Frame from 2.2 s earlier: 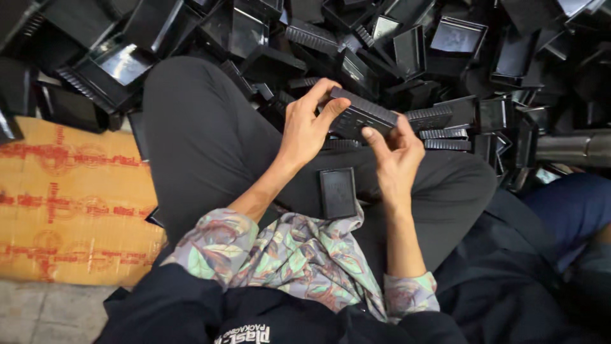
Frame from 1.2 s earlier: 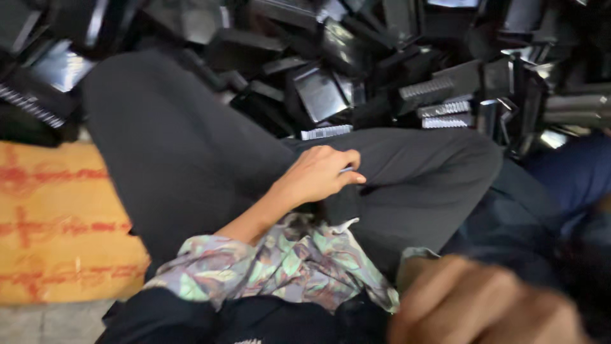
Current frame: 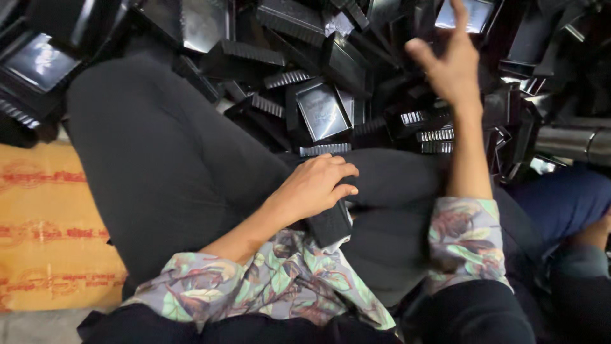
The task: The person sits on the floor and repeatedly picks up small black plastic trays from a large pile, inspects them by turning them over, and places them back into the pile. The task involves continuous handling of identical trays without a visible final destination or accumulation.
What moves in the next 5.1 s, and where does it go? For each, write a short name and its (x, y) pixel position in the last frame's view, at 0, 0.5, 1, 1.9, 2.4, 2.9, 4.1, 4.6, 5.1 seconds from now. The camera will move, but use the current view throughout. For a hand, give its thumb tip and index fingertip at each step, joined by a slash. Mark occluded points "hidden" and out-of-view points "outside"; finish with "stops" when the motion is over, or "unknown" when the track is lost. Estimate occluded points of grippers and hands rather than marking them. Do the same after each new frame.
small black plastic tray: (330, 224) (328, 217) (329, 204) (329, 204) (329, 204) hidden hidden hidden hidden
black ribbed plastic tray: hidden (428, 14) (415, 3) (334, 9) outside (228, 66) (238, 29) outside outside
left hand: (354, 191)/(352, 176) (350, 176)/(348, 162) (360, 111)/(353, 77) outside (290, 33)/outside (213, 7)/outside outside outside (288, 61)/(264, 42)
right hand: (414, 45)/outside (407, 33)/outside (443, 22)/(456, 6) outside outside outside (255, 91)/(247, 14) unknown

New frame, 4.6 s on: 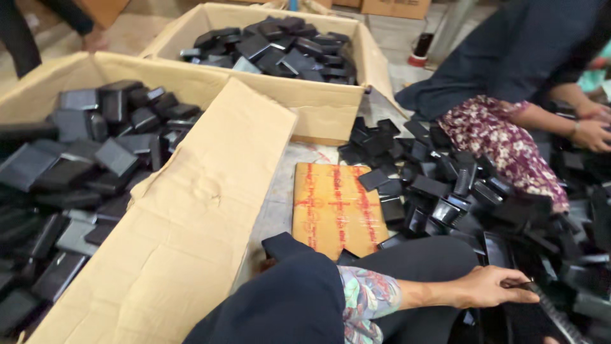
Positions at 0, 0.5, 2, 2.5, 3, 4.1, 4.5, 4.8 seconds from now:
black ribbed plastic tray: (554, 313) outside outside hidden hidden hidden hidden hidden
small embossed black plastic tray: hidden hidden hidden hidden hidden hidden (539, 281) (572, 333)
left hand: (534, 300)/(529, 290) outside (465, 282)/(472, 222) unknown

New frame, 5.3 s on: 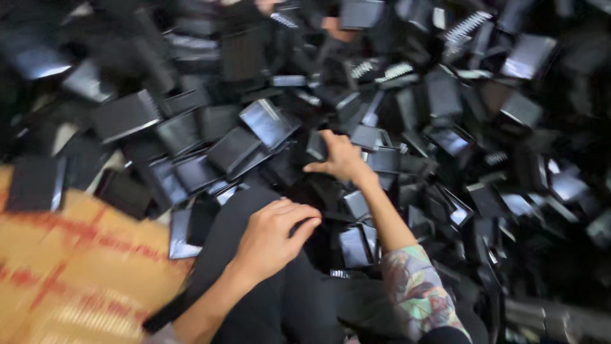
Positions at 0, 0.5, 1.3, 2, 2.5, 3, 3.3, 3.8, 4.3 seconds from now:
small embossed black plastic tray: (319, 145) (334, 224) (315, 250) (362, 262) (364, 300) (362, 323) (363, 326) (351, 325) (351, 325)
black ribbed plastic tray: hidden hidden hidden hidden hidden (316, 107) (329, 129) (330, 133) (334, 152)
left hand: (314, 222)/(312, 217) (325, 229)/(326, 206) (297, 188)/(301, 185) (339, 241)/(343, 239) (361, 278)/(351, 271) (357, 323)/(356, 295) (367, 322)/(363, 297) (327, 186)/(310, 150) (332, 180)/(320, 156)
right hand: (308, 172)/(322, 132) (337, 245)/(346, 207) (318, 272)/(326, 239) (368, 280)/(379, 259) (397, 244)/(393, 237) (317, 131)/(312, 116) (336, 139)/(336, 132) (341, 144)/(344, 138) (326, 155)/(341, 123)

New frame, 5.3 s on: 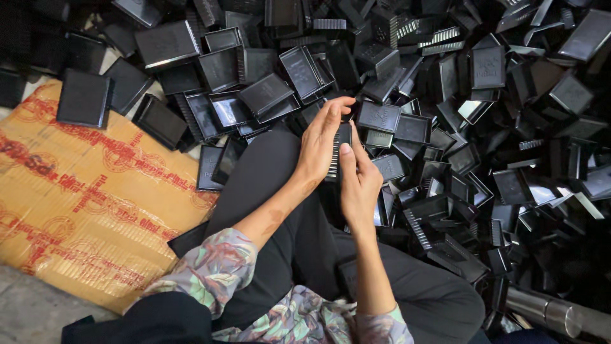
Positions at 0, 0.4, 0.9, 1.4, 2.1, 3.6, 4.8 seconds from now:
black ribbed plastic tray: (339, 151) (333, 143) (385, 210) (348, 281) hidden hidden hidden
black plastic case: hidden hidden hidden hidden hidden (278, 100) (252, 131)
left hand: (333, 106)/(351, 102) (326, 106)/(338, 118) (376, 192)/(355, 192) (365, 237)/(354, 243) (354, 211)/(355, 211) (269, 82)/(275, 72) (231, 114)/(247, 116)
right hand: (345, 146)/(352, 124) (326, 163)/(342, 130) (395, 209)/(399, 197) (349, 294)/(362, 256) outside (286, 120)/(292, 83) (264, 174)/(254, 169)

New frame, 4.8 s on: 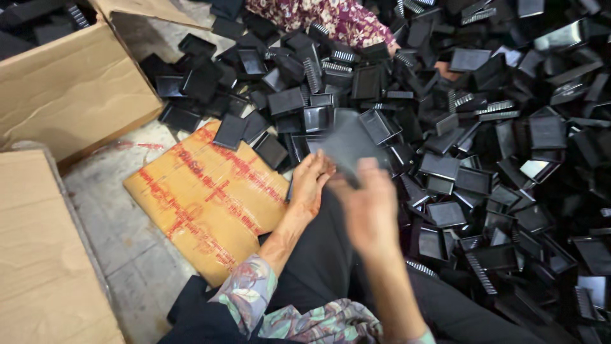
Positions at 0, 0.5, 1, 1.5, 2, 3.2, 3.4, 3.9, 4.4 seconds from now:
glossy black ribbed tray: hidden (321, 145) (326, 147) (326, 143) (389, 232) (382, 266) (383, 267) (385, 262) (387, 256)
black plastic lump: hidden hidden hidden hidden hidden (390, 143) (393, 146) (426, 119) (430, 121)
left hand: (324, 149)/(334, 153) (304, 165)/(299, 159) (328, 172)/(314, 144) (317, 144)/(324, 134) (386, 206)/(418, 218) (423, 257)/(430, 263) (425, 258)/(431, 264) (424, 258)/(429, 263) (423, 254)/(428, 260)
right hand: (355, 176)/(347, 173) (353, 156)/(345, 144) (353, 144)/(349, 115) (425, 173)/(426, 160) (487, 198)/(481, 182) (382, 146)/(390, 141) (382, 146)/(389, 142) (439, 119)/(419, 117) (443, 120)/(425, 115)

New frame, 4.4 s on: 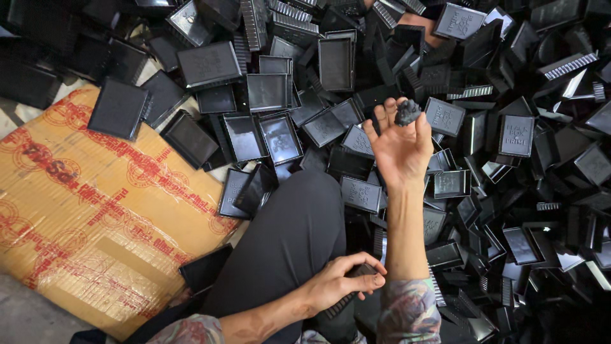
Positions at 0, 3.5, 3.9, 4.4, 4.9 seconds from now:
left hand: (382, 279)/(384, 276) (347, 291)/(359, 290) (345, 293)/(360, 289) (345, 299)/(356, 296) unknown
right hand: (424, 116)/(401, 103) (342, 143)/(342, 122) (417, 174)/(424, 153) (431, 186)/(442, 176) (338, 132)/(343, 107)

